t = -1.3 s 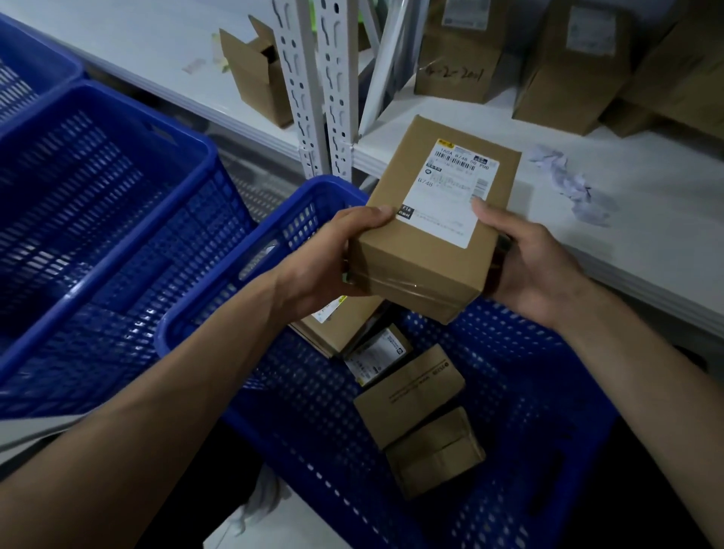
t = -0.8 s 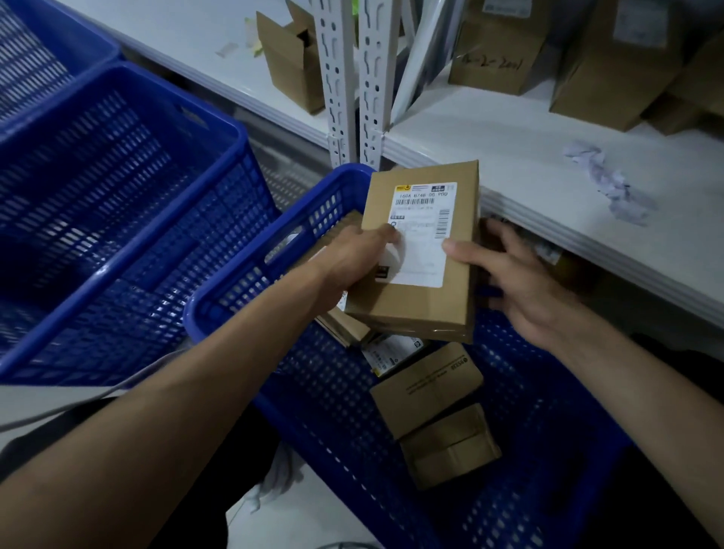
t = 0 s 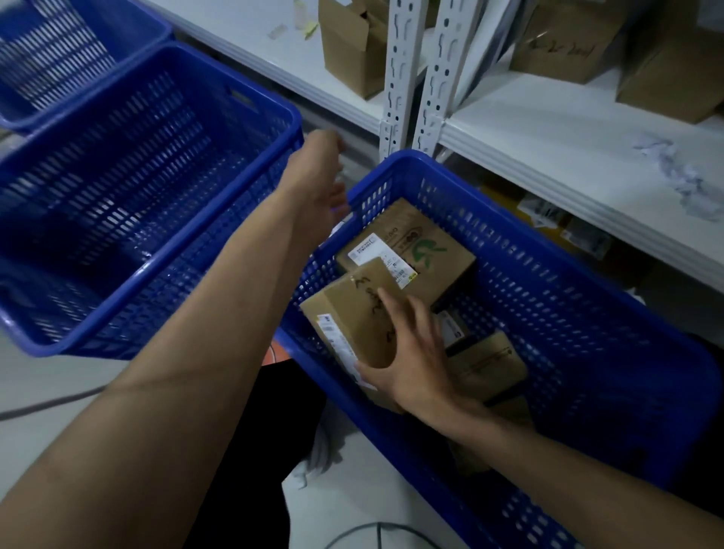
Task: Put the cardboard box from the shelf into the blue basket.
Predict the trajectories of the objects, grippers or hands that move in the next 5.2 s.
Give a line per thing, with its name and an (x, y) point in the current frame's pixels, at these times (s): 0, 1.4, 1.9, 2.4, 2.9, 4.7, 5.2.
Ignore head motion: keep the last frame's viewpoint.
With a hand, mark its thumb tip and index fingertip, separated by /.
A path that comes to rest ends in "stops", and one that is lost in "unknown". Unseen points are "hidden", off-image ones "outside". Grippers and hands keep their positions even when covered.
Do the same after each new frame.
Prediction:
taped cardboard box with shipping label: (354, 323) (342, 341) stops
left hand: (349, 155)/(353, 165) (369, 148)/(382, 152) (444, 153)/(451, 159) (530, 188)/(543, 185) outside outside outside
right hand: (354, 362)/(383, 287) (341, 295)/(338, 277) (456, 204)/(449, 170) outside outside outside unknown

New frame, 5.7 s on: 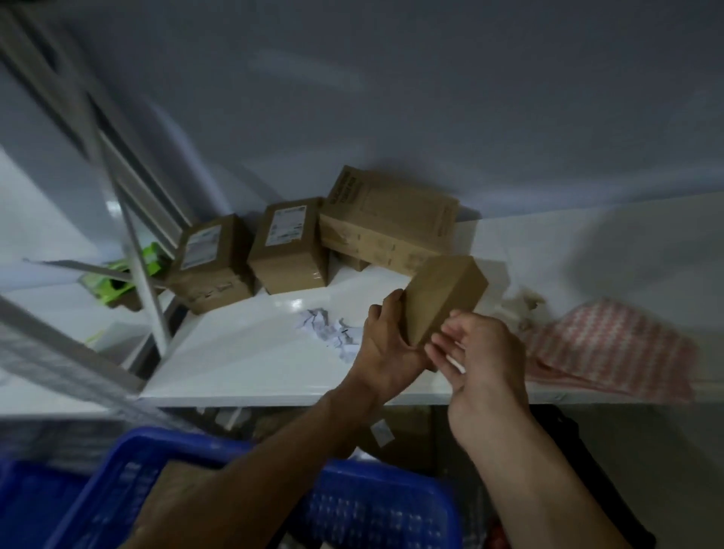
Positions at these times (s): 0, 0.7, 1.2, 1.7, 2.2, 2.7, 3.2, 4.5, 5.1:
slim cardboard box with large label: (442, 297) (256, 446) (226, 494) (238, 478) (309, 505) (348, 493) (310, 499) (327, 519) (327, 519)
left hand: (439, 344)/(407, 291) (87, 517)/(169, 484) outside/(89, 534) outside outside outside outside outside (233, 457)/(253, 451)
right hand: (441, 324)/(441, 318) (211, 412)/(215, 394) outside/(97, 548) outside/(141, 536) outside (263, 544)/(291, 491) (236, 534)/(264, 479) (202, 533)/(234, 489) (226, 454)/(202, 442)

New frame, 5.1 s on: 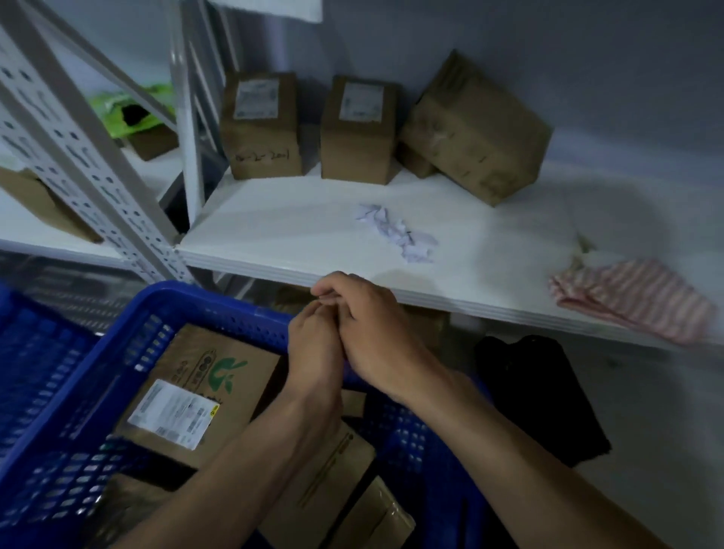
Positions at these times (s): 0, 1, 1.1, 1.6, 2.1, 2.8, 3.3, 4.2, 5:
Glacial Veins tissue box carton: (476, 129) (476, 129) (476, 129) (473, 139) (290, 221) (205, 305) (250, 318) (323, 374) (353, 394)
left hand: (335, 314)/(364, 310) (508, 121)/(450, 149) (517, 112)/(449, 147) (507, 137)/(482, 156) (278, 225)/(301, 226) (67, 380)/(138, 361) (150, 366)/(166, 367) (225, 385)/(223, 368) (208, 384)/(222, 370)
right hand: (343, 306)/(311, 292) (549, 208)/(569, 175) (550, 206)/(566, 174) (537, 198)/(550, 173) (448, 205)/(460, 191) (241, 322)/(233, 306) (237, 361)/(264, 294) (343, 453)/(351, 341) (364, 472)/(366, 377)

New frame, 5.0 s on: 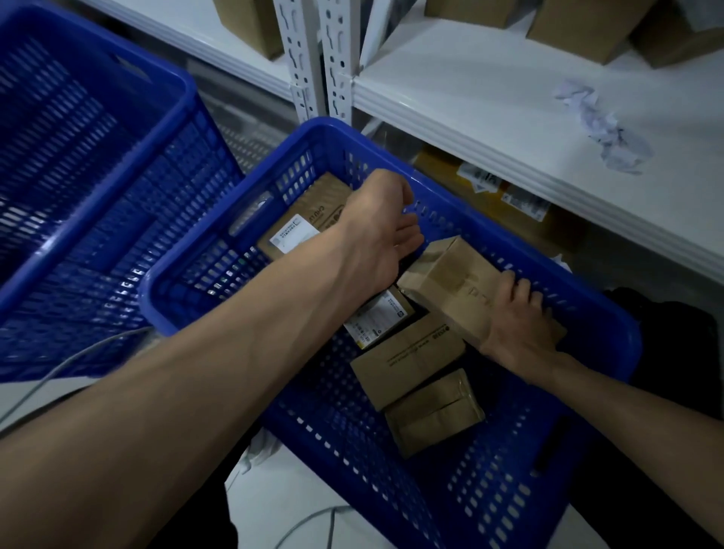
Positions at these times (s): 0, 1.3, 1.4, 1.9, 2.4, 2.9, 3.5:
Glacial Veins tissue box carton: (464, 292) (459, 296) (437, 306) (408, 296) (465, 313) (452, 313) (501, 315)
left hand: (411, 209)/(413, 205) (423, 218)/(435, 215) (430, 220)/(439, 218) (429, 218)/(433, 219) (425, 215)/(432, 214) (423, 211)/(430, 212) (417, 208)/(427, 208)
right hand: (475, 356)/(506, 274) (507, 312)/(545, 259) (476, 310)/(477, 251) (412, 332)/(388, 292) (465, 318)/(485, 289) (449, 292)/(468, 270) (514, 349)/(524, 268)

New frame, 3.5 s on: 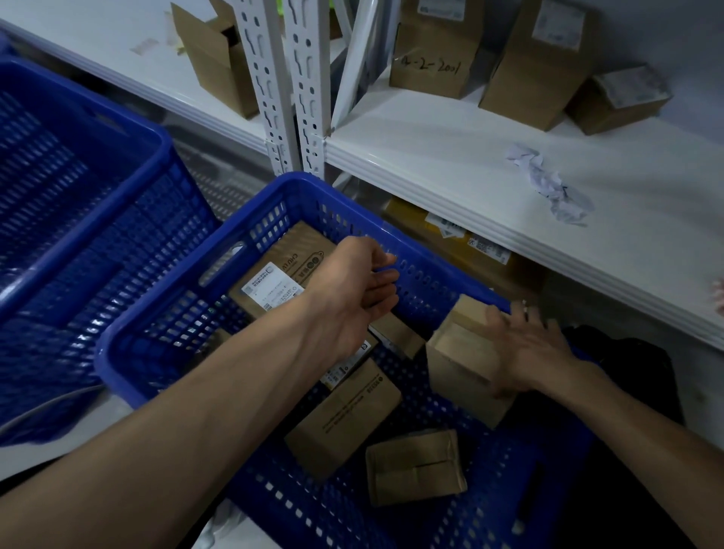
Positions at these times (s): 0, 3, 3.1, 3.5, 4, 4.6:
Glacial Veins tissue box carton: (473, 360) hidden (472, 380) stops
small cardboard box with shipping label: (619, 98) (581, 108) (596, 108) (654, 123) (413, 216) (416, 241)
left hand: (385, 265)/(395, 263) (614, 132)/(584, 76) (634, 127)/(612, 66) (716, 151)/(682, 89) (428, 271)/(431, 171) (377, 246)/(340, 166)

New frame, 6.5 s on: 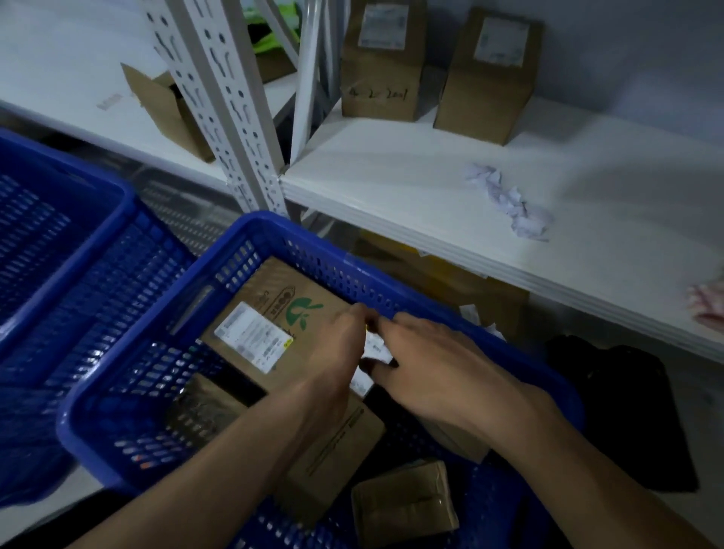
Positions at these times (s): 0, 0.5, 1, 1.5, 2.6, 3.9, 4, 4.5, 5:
medium cardboard box with white label: (490, 75) (490, 75) (490, 75) (492, 65) (519, 90) (338, 345) (328, 368) (324, 446) (321, 452)
left hand: (379, 315)/(381, 321) (407, 232)/(397, 209) (539, 108)/(471, 72) (541, 92)/(480, 34) (539, 176)/(506, 80) (269, 349)/(264, 346) (269, 370)/(258, 364) (297, 424)/(278, 423) (312, 451)/(271, 425)
right hand: (362, 354)/(358, 320) (468, 214)/(477, 170) (672, 150)/(703, 117) (696, 151)/outside (638, 155)/(650, 138) (343, 310)/(368, 287) (333, 331)/(360, 309) (349, 440)/(363, 417) (354, 443)/(360, 408)

